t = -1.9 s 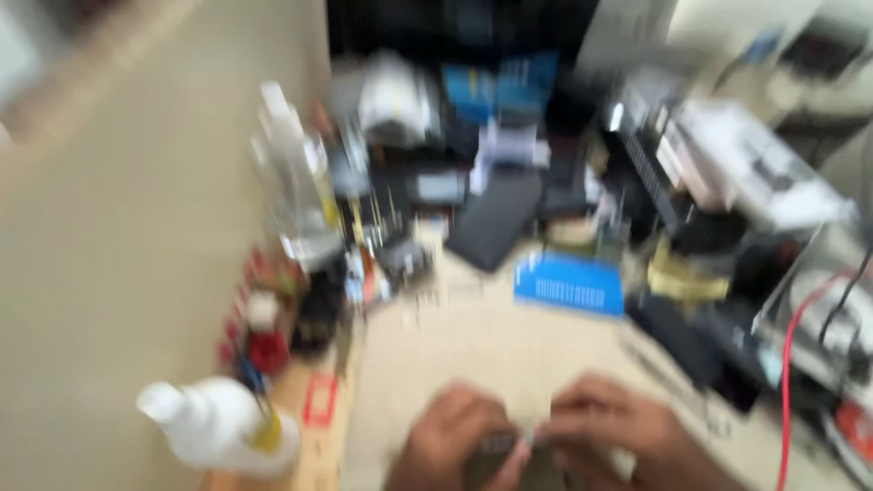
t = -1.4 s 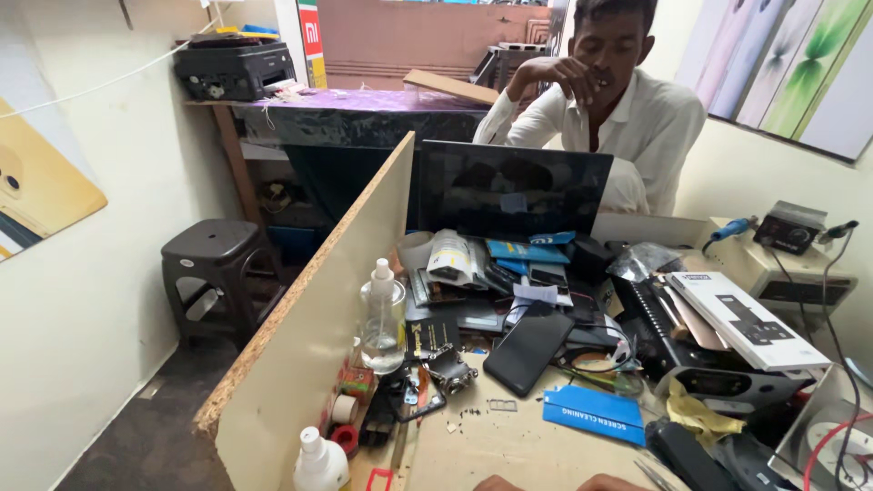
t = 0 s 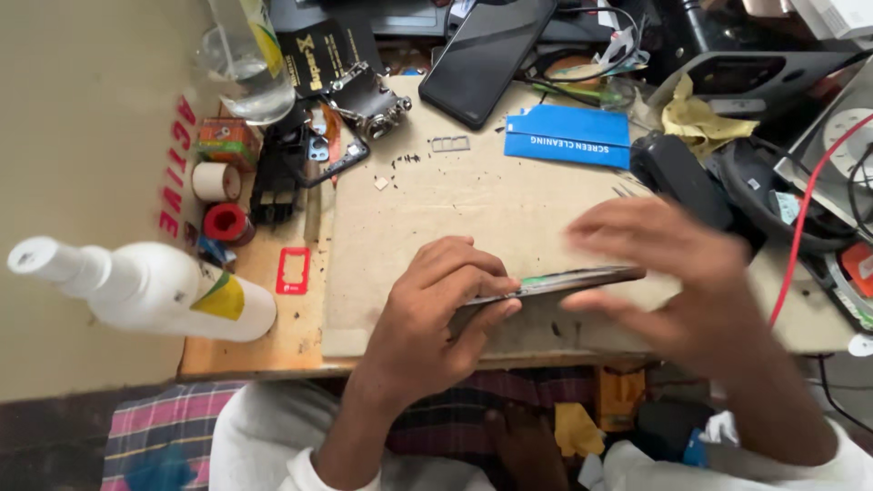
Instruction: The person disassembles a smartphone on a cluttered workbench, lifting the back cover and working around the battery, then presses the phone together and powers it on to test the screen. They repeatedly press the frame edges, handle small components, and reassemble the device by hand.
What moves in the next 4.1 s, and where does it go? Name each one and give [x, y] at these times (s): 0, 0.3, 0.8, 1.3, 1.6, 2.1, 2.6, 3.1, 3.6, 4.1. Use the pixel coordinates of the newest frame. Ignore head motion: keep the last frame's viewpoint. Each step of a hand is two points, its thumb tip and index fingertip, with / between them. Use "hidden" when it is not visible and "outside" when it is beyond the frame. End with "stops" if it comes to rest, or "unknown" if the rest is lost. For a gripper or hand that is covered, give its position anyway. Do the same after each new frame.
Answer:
silver smartphone with exposed battery: [543, 286] [577, 288] [633, 329] [641, 314] [512, 313] [513, 302] [528, 284] [488, 280] [496, 275] [619, 285]
left hand: [512, 305]/[505, 288] [531, 312]/[525, 296] [581, 364]/[586, 306] [612, 348]/[625, 313] [460, 342]/[468, 306] [469, 323]/[475, 295] [471, 308]/[473, 283] [465, 295]/[465, 273] [473, 309]/[459, 273] [595, 316]/[588, 276]
right hand: [569, 306]/[564, 246] [618, 302]/[614, 262] [638, 347]/[627, 311] [690, 336]/[706, 292] [570, 322]/[564, 279] [585, 314]/[580, 283] [611, 284]/[613, 260] [520, 289]/[512, 266] [556, 280]/[558, 239] [666, 300]/[687, 249]

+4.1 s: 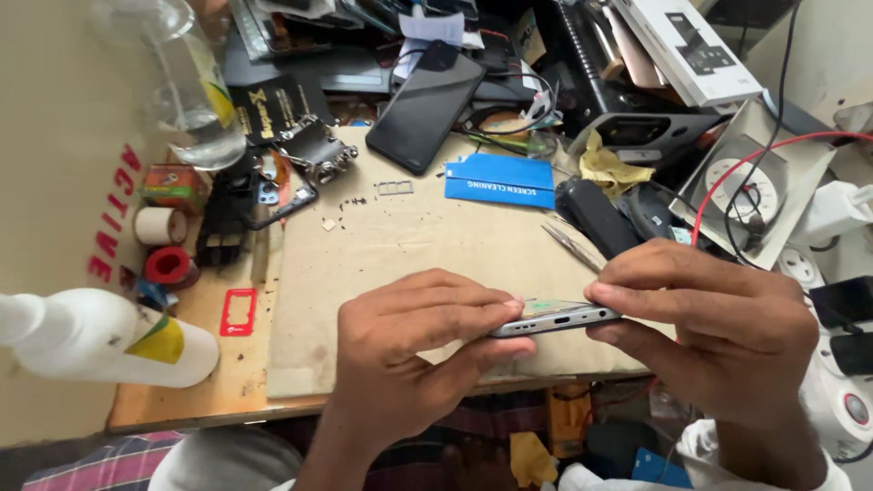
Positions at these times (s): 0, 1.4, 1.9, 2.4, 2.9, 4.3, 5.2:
silver smartphone with exposed battery: [548, 315] [542, 336] [523, 289] [441, 275] [417, 307] [472, 294] [479, 303]
left hand: [529, 344]/[519, 308] [560, 370]/[562, 343] [505, 315]/[510, 274] [413, 290]/[417, 260] [417, 315]/[416, 281] [485, 401]/[464, 424] [410, 293]/[409, 259]
right hand: [591, 327]/[603, 280] [610, 369]/[625, 338] [575, 309]/[566, 266] [476, 294]/[475, 250] [437, 321]/[437, 279] [499, 400]/[506, 378] [502, 392]/[513, 388]

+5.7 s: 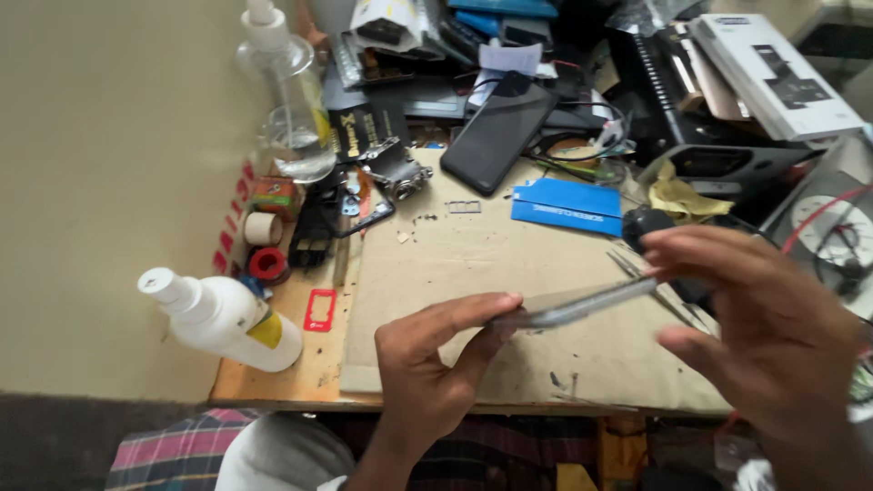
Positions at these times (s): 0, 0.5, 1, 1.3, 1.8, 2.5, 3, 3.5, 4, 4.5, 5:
silver smartphone with exposed battery: [573, 306] [548, 361] [468, 330] [531, 337] [558, 340] [568, 328] [568, 312] [557, 312] [604, 336] [577, 357] [547, 341]
left hand: [500, 331]/[502, 301] [549, 420]/[542, 367] [409, 345]/[422, 316] [491, 369]/[498, 323] [515, 368]/[520, 337] [547, 346]/[548, 324] [549, 326]/[548, 305] [550, 326]/[546, 308] [571, 353]/[573, 320] [635, 445]/[625, 386] [646, 430]/[620, 376]
right hand: [656, 338]/[666, 270] [607, 385]/[608, 346] [517, 347]/[506, 313] [591, 360]/[581, 333] [621, 375]/[622, 343] [638, 365]/[633, 336] [602, 343]/[600, 325] [569, 338]/[571, 314] [664, 376]/[668, 333] [674, 436]/[673, 382] [637, 419]/[642, 377]

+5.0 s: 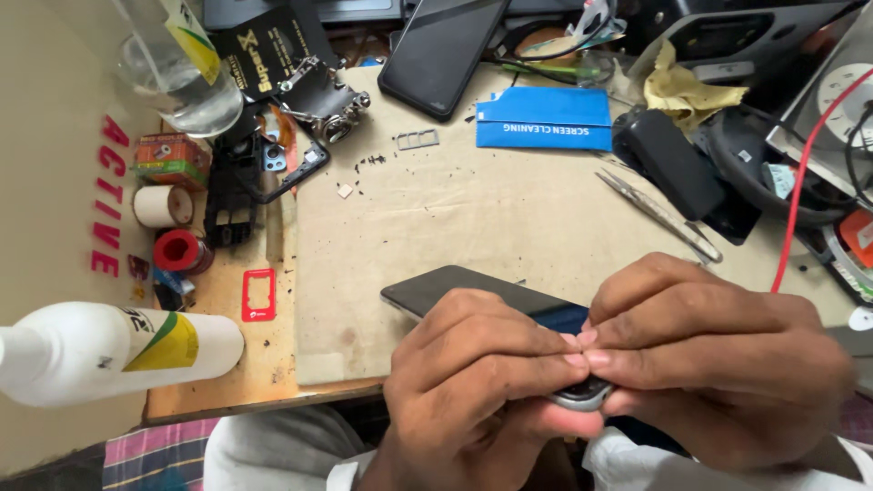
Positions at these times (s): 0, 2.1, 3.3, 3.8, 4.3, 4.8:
silver smartphone with exposed battery: [494, 321] [566, 272] [566, 227] [598, 202] [649, 180] [602, 240]
left hand: [607, 416]/[576, 360] [642, 318]/[649, 325] [659, 254]/[637, 254] [667, 186]/[683, 165] [650, 133]/[645, 110] [625, 159]/[612, 143]
right hand: [599, 396]/[603, 352] [687, 319]/[728, 304] [677, 256]/[722, 237] [708, 211]/[760, 192] [686, 163]/[697, 94] [672, 172]/[669, 112]

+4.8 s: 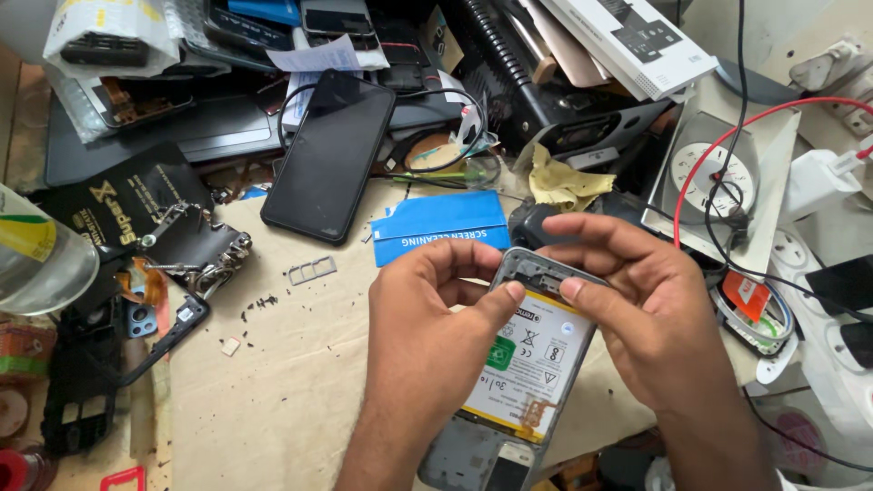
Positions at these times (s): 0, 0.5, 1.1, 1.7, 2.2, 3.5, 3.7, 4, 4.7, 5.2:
silver smartphone with exposed battery: [516, 371] [515, 377] [550, 407] [529, 405] [529, 397] [555, 407] [558, 407] [556, 407] [565, 419] [563, 419]
left hand: [519, 286]/[504, 268] [524, 297]/[505, 278] [527, 295]/[523, 280] [528, 309]/[517, 276] [527, 325]/[508, 279] [550, 387]/[546, 350] [558, 390]/[544, 363] [561, 392]/[550, 366] [561, 420]/[554, 389] [559, 418]/[549, 398]
right hand: [567, 290]/[551, 228] [560, 298]/[533, 273] [560, 303]/[524, 280] [550, 315]/[520, 273] [553, 321]/[539, 280] [616, 385]/[623, 356] [613, 393]/[623, 364] [607, 403]/[617, 368] [625, 412]/[628, 387] [615, 410]/[625, 396]

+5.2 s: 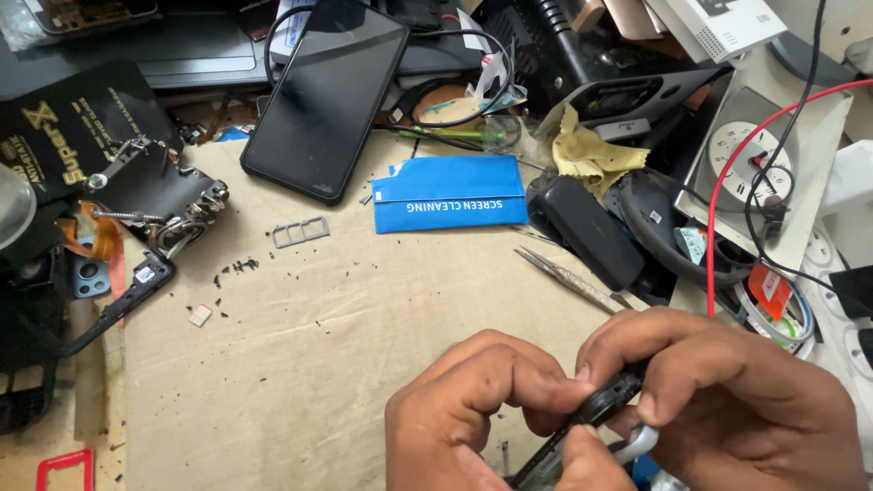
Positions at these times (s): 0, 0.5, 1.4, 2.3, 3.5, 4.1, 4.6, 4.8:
silver smartphone with exposed battery: [587, 430] [598, 422] [530, 400] outside [573, 460] [567, 455] [513, 438] [507, 445]
left hand: [586, 432]/[574, 407] [584, 437]/[575, 402] [474, 315]/[476, 290] outside outside/[572, 470] [548, 486]/[566, 440] [447, 442]/[380, 391] [441, 447]/[377, 399]
right hand: [640, 420]/[660, 410] [635, 440]/[639, 422] [560, 330]/[541, 284] outside/[681, 485] [666, 485]/[662, 447] [661, 486]/[654, 462] [626, 471]/[605, 439] [618, 490]/[601, 463]

